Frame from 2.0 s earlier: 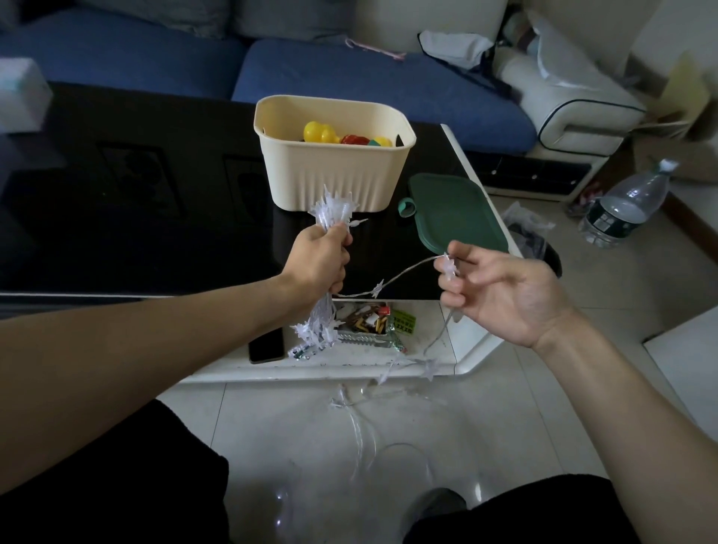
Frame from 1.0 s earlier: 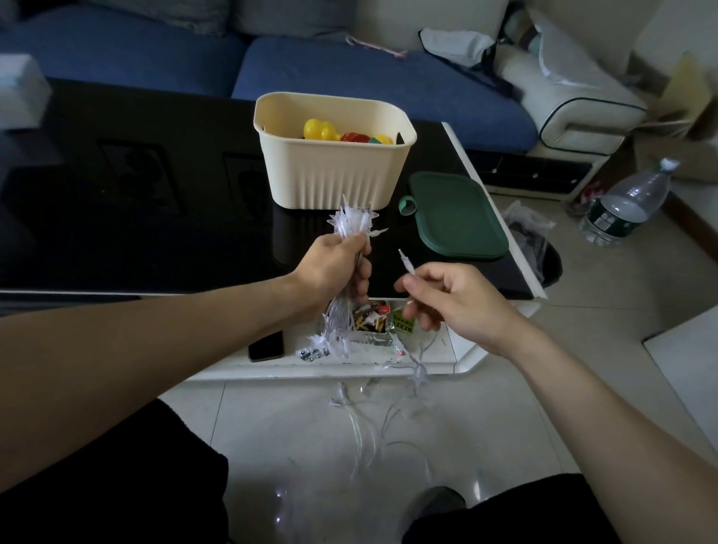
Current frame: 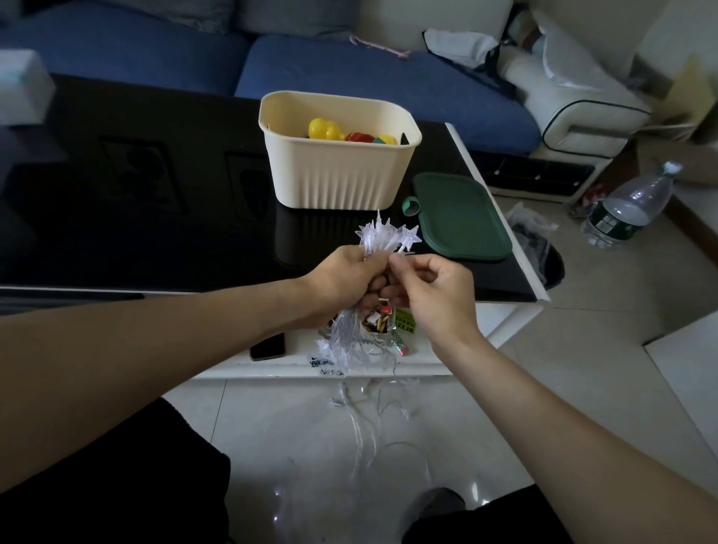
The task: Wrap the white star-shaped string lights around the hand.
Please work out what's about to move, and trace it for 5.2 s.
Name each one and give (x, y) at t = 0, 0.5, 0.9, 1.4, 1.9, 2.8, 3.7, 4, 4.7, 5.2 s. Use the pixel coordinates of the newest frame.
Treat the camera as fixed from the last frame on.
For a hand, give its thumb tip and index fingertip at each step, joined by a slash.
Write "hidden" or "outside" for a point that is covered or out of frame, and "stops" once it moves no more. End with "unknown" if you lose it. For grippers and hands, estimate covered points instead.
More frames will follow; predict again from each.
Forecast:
white star-shaped string lights: (361, 294) (362, 285) (353, 279) (348, 263) (345, 275) (343, 277) (345, 278) (342, 277) (339, 279) (333, 280)
left hand: (389, 252)/(381, 281) (389, 255)/(379, 276) (368, 227)/(368, 250) (346, 215)/(370, 234) (355, 228)/(364, 244) (355, 233)/(361, 246) (361, 233)/(364, 250) (358, 231)/(361, 248) (352, 232)/(358, 248) (345, 231)/(350, 246)
right hand: (393, 257)/(392, 265) (387, 252)/(387, 270) (372, 290)/(386, 295) (409, 293)/(412, 299) (426, 297)/(418, 298) (409, 316)/(399, 310) (409, 343)/(401, 342) (404, 320)/(397, 326) (376, 329)/(375, 334) (373, 371)/(369, 373)

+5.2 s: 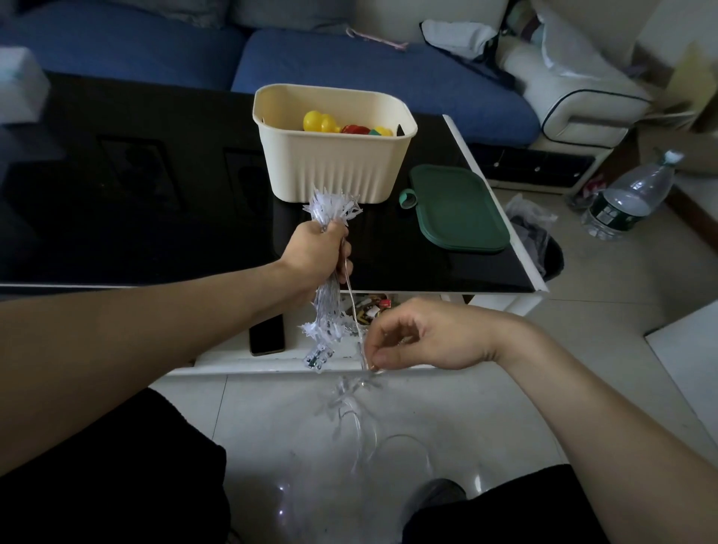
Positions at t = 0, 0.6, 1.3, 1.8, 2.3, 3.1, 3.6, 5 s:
left hand: (340, 223)/(345, 238) (343, 226)/(346, 239) (348, 221)/(352, 236) (347, 220)/(351, 234) (345, 222)/(349, 233) (344, 223)/(348, 236) (349, 228)/(353, 240) (348, 220)/(352, 224)
right hand: (369, 361)/(365, 364) (372, 342)/(381, 366) (381, 333)/(393, 327) (371, 347)/(403, 317) (365, 318)/(379, 308) (352, 342)/(352, 332) (367, 341)/(369, 341) (418, 298)/(407, 306)

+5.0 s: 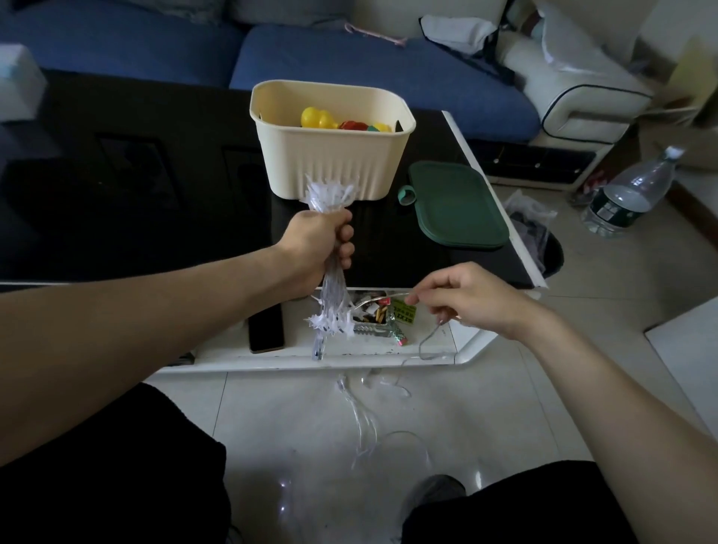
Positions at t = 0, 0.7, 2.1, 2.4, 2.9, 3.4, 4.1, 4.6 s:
white star-shaped string lights: (333, 262) (349, 314) (352, 286) (347, 284) (333, 266) (320, 253) (345, 274) (345, 271)
left hand: (347, 217)/(351, 221) (384, 276)/(389, 299) (374, 241)/(377, 266) (368, 235)/(366, 262) (337, 216)/(359, 237) (318, 202)/(328, 213) (363, 229)/(366, 240) (365, 230)/(367, 253)
right hand: (417, 295)/(406, 303) (376, 327)/(395, 298) (367, 278)/(368, 233) (372, 272)/(375, 267) (374, 288)/(382, 289) (421, 307)/(426, 327) (397, 298)/(398, 288) (383, 306)/(384, 315)

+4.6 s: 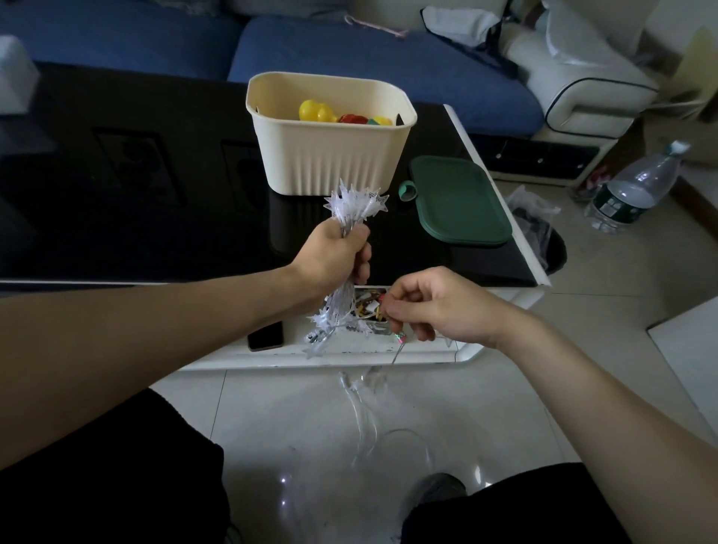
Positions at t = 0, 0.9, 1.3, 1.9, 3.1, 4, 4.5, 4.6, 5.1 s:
white star-shaped string lights: (343, 269) (357, 312) (347, 297) (359, 299) (329, 257) (319, 256) (328, 260) stops
left hand: (364, 227)/(366, 251) (387, 281)/(396, 302) (380, 261)/(376, 271) (389, 259)/(407, 284) (328, 206)/(346, 226) (314, 207)/(327, 220) (330, 209)/(339, 222) (334, 213)/(340, 224) (340, 212)/(344, 222)
right hand: (382, 306)/(383, 314) (373, 301)/(390, 287) (380, 320)/(384, 293) (387, 264)/(397, 266) (377, 325)/(386, 327) (399, 305)/(411, 321) (370, 332)/(362, 338) (369, 326)/(360, 329) (368, 329)/(369, 323)

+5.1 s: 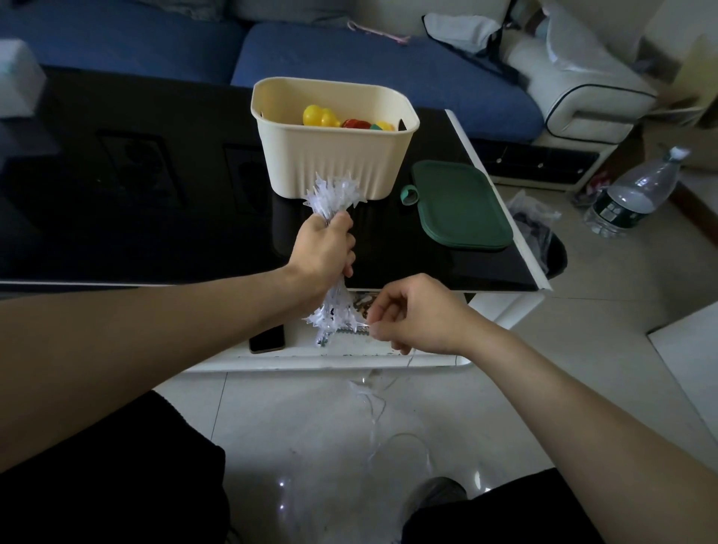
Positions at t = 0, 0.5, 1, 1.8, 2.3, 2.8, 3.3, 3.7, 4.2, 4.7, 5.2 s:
white star-shaped string lights: (335, 264) (345, 281) (349, 286) (338, 314) (327, 301) (329, 274) (333, 273) (334, 266) (346, 275) (356, 282) (360, 296)
left hand: (344, 215)/(348, 226) (364, 232)/(366, 244) (365, 247)/(366, 255) (364, 293)/(371, 309) (369, 269)/(366, 293) (353, 226)/(352, 240) (352, 229)/(359, 256) (350, 224)/(354, 236) (367, 230)/(365, 246) (375, 241)/(380, 265) (390, 265)/(392, 290)
right hand: (371, 331)/(372, 326) (363, 326)/(379, 315) (364, 308)/(385, 299) (358, 338)/(383, 308) (342, 295)/(375, 292) (384, 317)/(389, 323) (433, 262)/(444, 268) (441, 269)/(453, 273) (400, 275)/(408, 282) (385, 264)/(378, 275) (382, 270)/(395, 260)

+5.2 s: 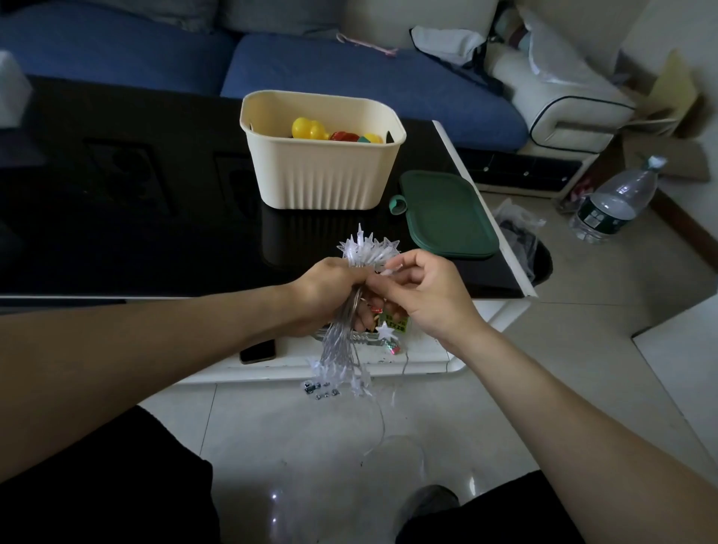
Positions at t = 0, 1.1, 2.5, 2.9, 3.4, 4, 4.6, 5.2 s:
white star-shaped string lights: (349, 306) (332, 281) (313, 264) (336, 280) (345, 293) (335, 322) (328, 295) (321, 277)
left hand: (378, 275)/(380, 300) (345, 229)/(347, 253) (307, 207)/(325, 230) (350, 232)/(356, 252) (356, 247)/(366, 264) (363, 278)/(370, 301) (343, 248)/(350, 264) (331, 230)/(338, 251)
right hand: (370, 280)/(383, 271) (364, 281)/(364, 249) (392, 316)/(403, 326) (377, 323)/(380, 306) (369, 329)/(382, 312) (368, 339)/(379, 319) (419, 275)/(419, 292) (424, 264)/(400, 267)

